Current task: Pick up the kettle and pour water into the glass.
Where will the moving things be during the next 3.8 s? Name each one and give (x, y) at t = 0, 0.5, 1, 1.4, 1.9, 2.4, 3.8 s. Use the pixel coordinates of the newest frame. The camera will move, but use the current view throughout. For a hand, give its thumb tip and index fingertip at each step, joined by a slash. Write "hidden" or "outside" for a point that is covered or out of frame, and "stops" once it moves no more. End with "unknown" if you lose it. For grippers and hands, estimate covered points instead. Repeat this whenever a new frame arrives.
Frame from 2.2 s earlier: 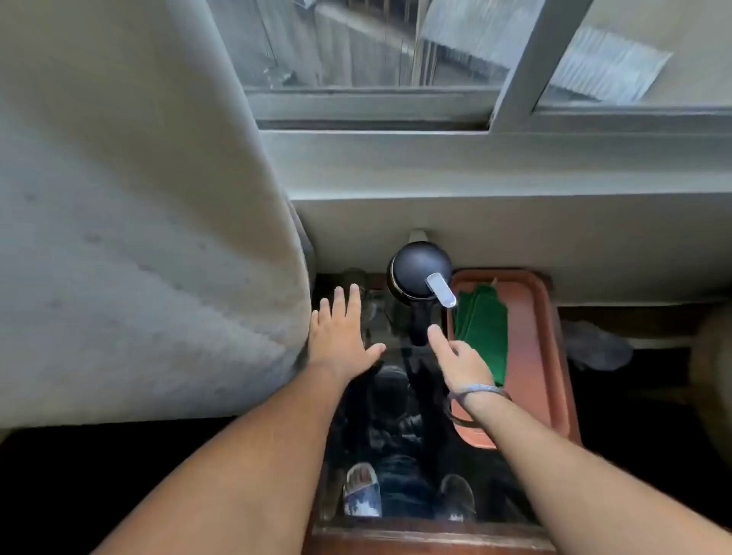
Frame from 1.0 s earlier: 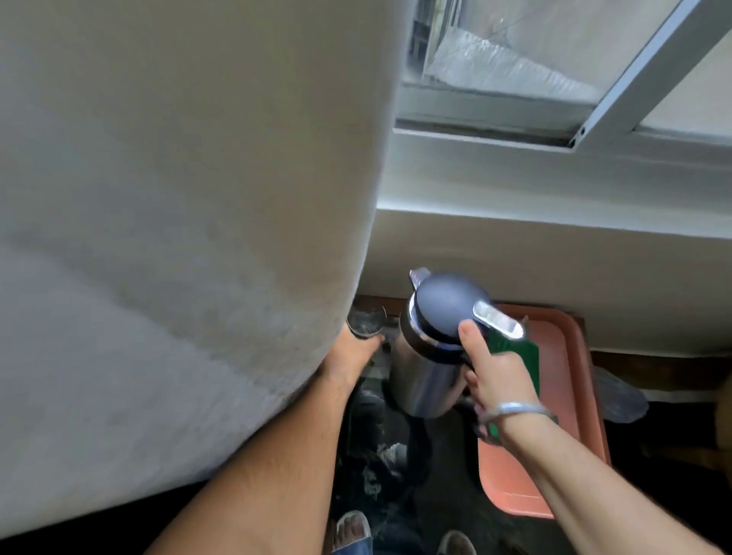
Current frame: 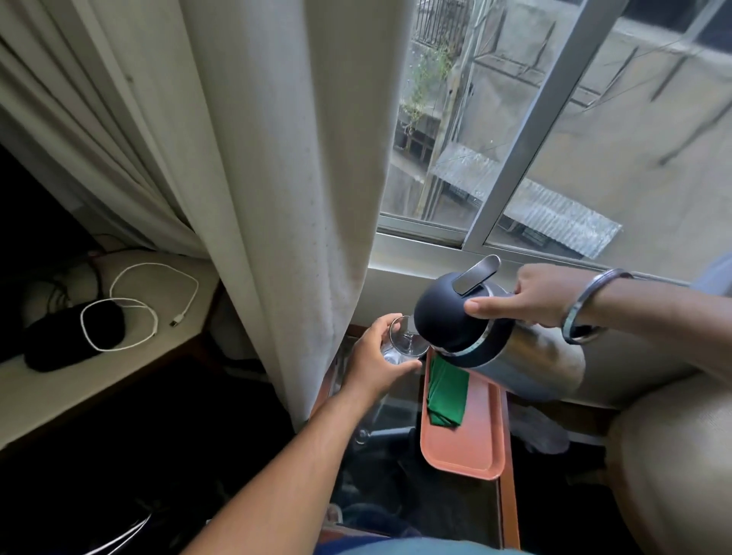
steel kettle with black lid: (498, 338) (513, 335) (523, 328) (543, 318) (552, 307) (559, 289) (514, 317)
clear drinking glass: (404, 340) (413, 339) (420, 341) (427, 342) (427, 341) (430, 334) (416, 335)
left hand: (418, 366)/(401, 322) (433, 364)/(417, 318) (439, 368)/(421, 319) (442, 371)/(421, 320) (442, 370)/(424, 323) (444, 366)/(427, 319) (432, 359)/(409, 319)
right hand: (464, 309)/(536, 313) (462, 317)/(537, 310) (469, 320)/(550, 303) (479, 319)/(561, 289) (489, 320)/(579, 275) (501, 310)/(595, 266) (495, 274)/(574, 281)

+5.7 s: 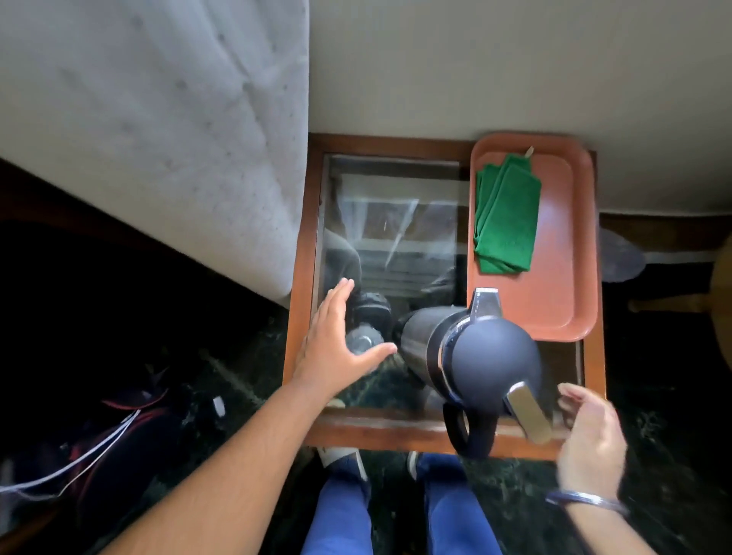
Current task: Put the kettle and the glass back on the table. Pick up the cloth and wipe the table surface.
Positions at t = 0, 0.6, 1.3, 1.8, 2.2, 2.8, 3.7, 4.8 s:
green cloth: (507, 215) (504, 192) (420, 187) (393, 227) (398, 171) (392, 236) (354, 181) (408, 209)
left hand: (395, 341)/(353, 279) (383, 258)/(362, 218) (377, 259)/(351, 220) (376, 252)/(338, 212) (374, 253)/(339, 210) (376, 251)/(337, 213) (372, 262)/(319, 228) (370, 258)/(319, 225)
right hand: (580, 395)/(561, 382) (495, 194)/(525, 173) (397, 218)/(395, 191) (374, 254)/(358, 227) (378, 191)/(379, 160) (385, 276)/(362, 242) (339, 217)/(320, 191) (392, 243)/(388, 193)

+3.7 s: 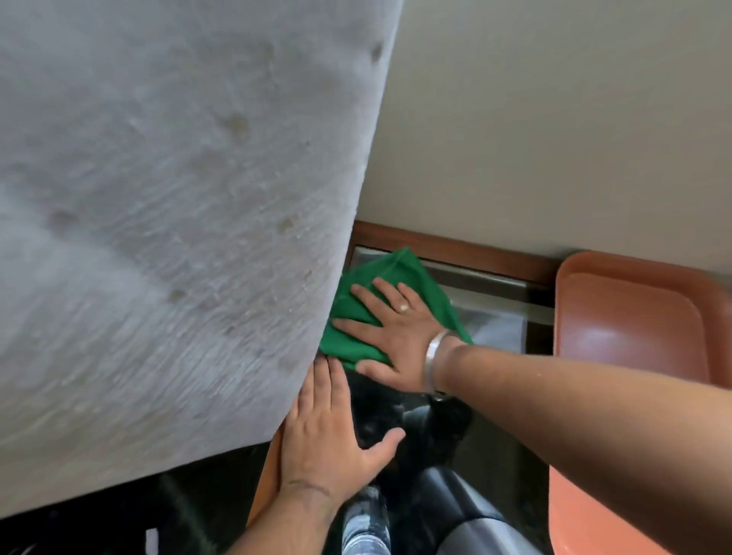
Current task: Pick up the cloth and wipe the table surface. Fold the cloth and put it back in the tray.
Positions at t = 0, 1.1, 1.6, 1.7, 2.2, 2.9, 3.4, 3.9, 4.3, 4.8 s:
green cloth: (389, 311) (472, 371) (471, 335) (484, 298) (475, 303) (459, 426) (504, 441) (501, 446) outside (706, 395)
left hand: (397, 434)/(328, 363) (395, 430)/(328, 360) (393, 433)/(327, 362) (393, 431)/(328, 359) (395, 427)/(329, 357) (399, 429)/(331, 351) (437, 401)/(429, 355) (436, 394)/(414, 377) (640, 329)/(608, 306) (606, 387)/(596, 322)
right hand: (359, 361)/(338, 315) (432, 413)/(436, 336) (433, 374)/(431, 312) (429, 311)/(445, 262) (428, 315)/(437, 266) (450, 426)/(480, 424) (497, 433)/(506, 391) (460, 433)/(501, 417) (726, 346)/(678, 329) (628, 432)/(631, 382)

